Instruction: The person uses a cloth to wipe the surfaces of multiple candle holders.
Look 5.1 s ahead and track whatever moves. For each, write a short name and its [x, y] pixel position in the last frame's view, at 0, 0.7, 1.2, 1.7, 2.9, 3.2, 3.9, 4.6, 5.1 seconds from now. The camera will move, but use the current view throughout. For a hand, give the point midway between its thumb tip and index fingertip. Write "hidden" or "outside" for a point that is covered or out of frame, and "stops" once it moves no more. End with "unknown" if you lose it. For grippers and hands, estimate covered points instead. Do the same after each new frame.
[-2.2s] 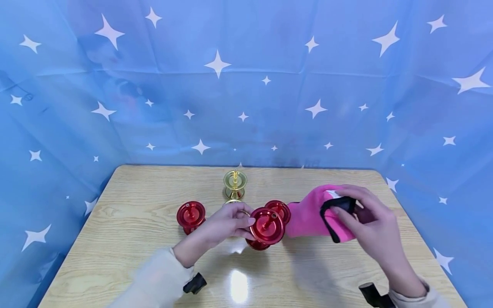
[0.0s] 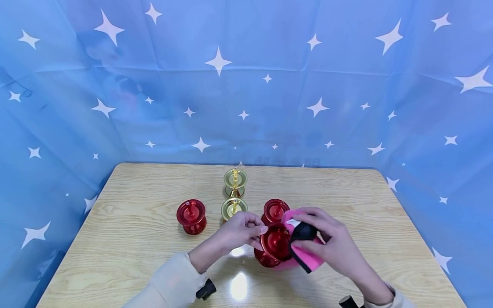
pink cloth with black trim: [302, 242] [295, 252] [310, 241] [295, 250] [293, 255] stops
red candle holder: [273, 245] [267, 253] [275, 241] [272, 242] [267, 241] [265, 238] [271, 241] [265, 242] [271, 241]
left hand: [274, 234] [280, 235] [273, 232] [274, 232] [270, 229] [268, 225] [275, 230] stops
right hand: [298, 231] [288, 241] [316, 224] [297, 238] [296, 244] [294, 257] [300, 241] [295, 259] [297, 245]

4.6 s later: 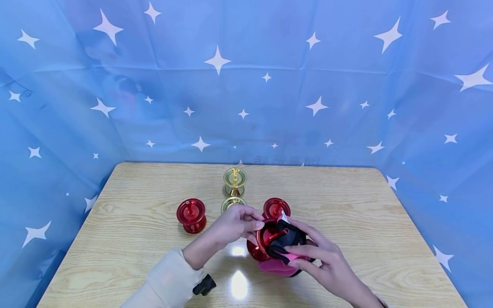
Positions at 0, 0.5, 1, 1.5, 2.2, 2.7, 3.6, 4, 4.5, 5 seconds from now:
pink cloth with black trim: [287, 252] [289, 252] [289, 253] [287, 253] [286, 254] [287, 250] [284, 251] [283, 248] [286, 236] [275, 238]
red candle holder: [265, 240] [270, 239] [271, 242] [269, 238] [268, 236] [270, 243] [270, 223] [269, 220] [264, 211] [269, 203]
left hand: [271, 226] [274, 227] [276, 228] [273, 224] [271, 226] [274, 229] [276, 224] [275, 217] [266, 204] [274, 202]
right hand: [295, 257] [296, 244] [297, 240] [295, 233] [293, 232] [292, 235] [299, 220] [301, 210] [315, 206] [296, 208]

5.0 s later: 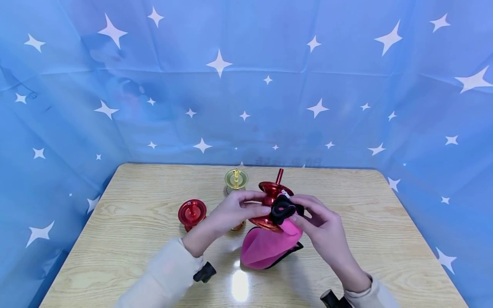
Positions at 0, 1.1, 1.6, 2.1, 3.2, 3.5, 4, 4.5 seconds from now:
left hand: [275, 202] [271, 213] [267, 209] [267, 209] [269, 207] [272, 214] [271, 213] [266, 214]

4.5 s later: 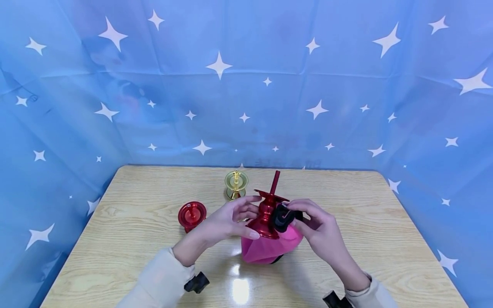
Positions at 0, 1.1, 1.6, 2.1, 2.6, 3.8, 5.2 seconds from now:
pink cloth with black trim: [276, 240] [286, 244] [312, 247] [313, 246] [313, 248] [312, 247] [280, 247]
red candle holder: [267, 211] [249, 235] [235, 261] [233, 268] stops
gold candle holder: [237, 219] [237, 219] [237, 219] [237, 219] [237, 219] [231, 215] [255, 221]
left hand: [266, 215] [256, 226] [239, 256] [236, 265] [228, 232] [239, 212] [267, 220]
right hand: [295, 215] [307, 223] [334, 215] [336, 213] [335, 214] [330, 216] [278, 221]

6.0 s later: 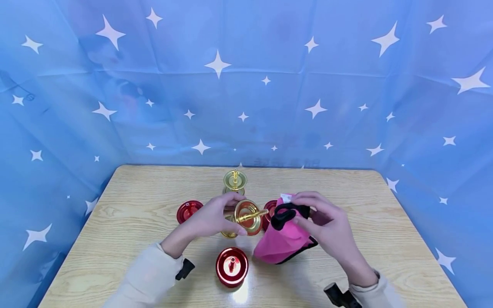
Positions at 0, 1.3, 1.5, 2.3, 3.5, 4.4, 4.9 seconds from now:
pink cloth with black trim: [283, 234] [272, 239] [279, 233] [270, 238] [275, 237] [272, 240] [270, 241]
gold candle holder: [244, 219] [246, 222] [246, 220] [252, 213] [253, 230] [251, 222] [250, 213]
left hand: [254, 216] [262, 214] [258, 212] [261, 207] [264, 223] [260, 210] [261, 209]
right hand: [298, 213] [277, 222] [292, 213] [279, 215] [278, 217] [280, 212] [277, 210]

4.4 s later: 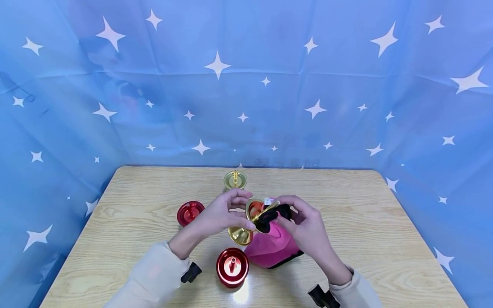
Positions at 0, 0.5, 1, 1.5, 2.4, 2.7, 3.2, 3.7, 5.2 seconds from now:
pink cloth with black trim: [273, 240] [271, 241] [271, 240] [271, 242] [271, 241] [270, 233] [265, 230] stops
gold candle holder: [251, 222] [250, 213] [248, 222] [251, 214] [248, 225] [247, 228] [244, 201] [251, 207] [257, 203]
left hand: [260, 210] [261, 209] [259, 213] [262, 205] [260, 211] [259, 212] [246, 185] [255, 196] [256, 205]

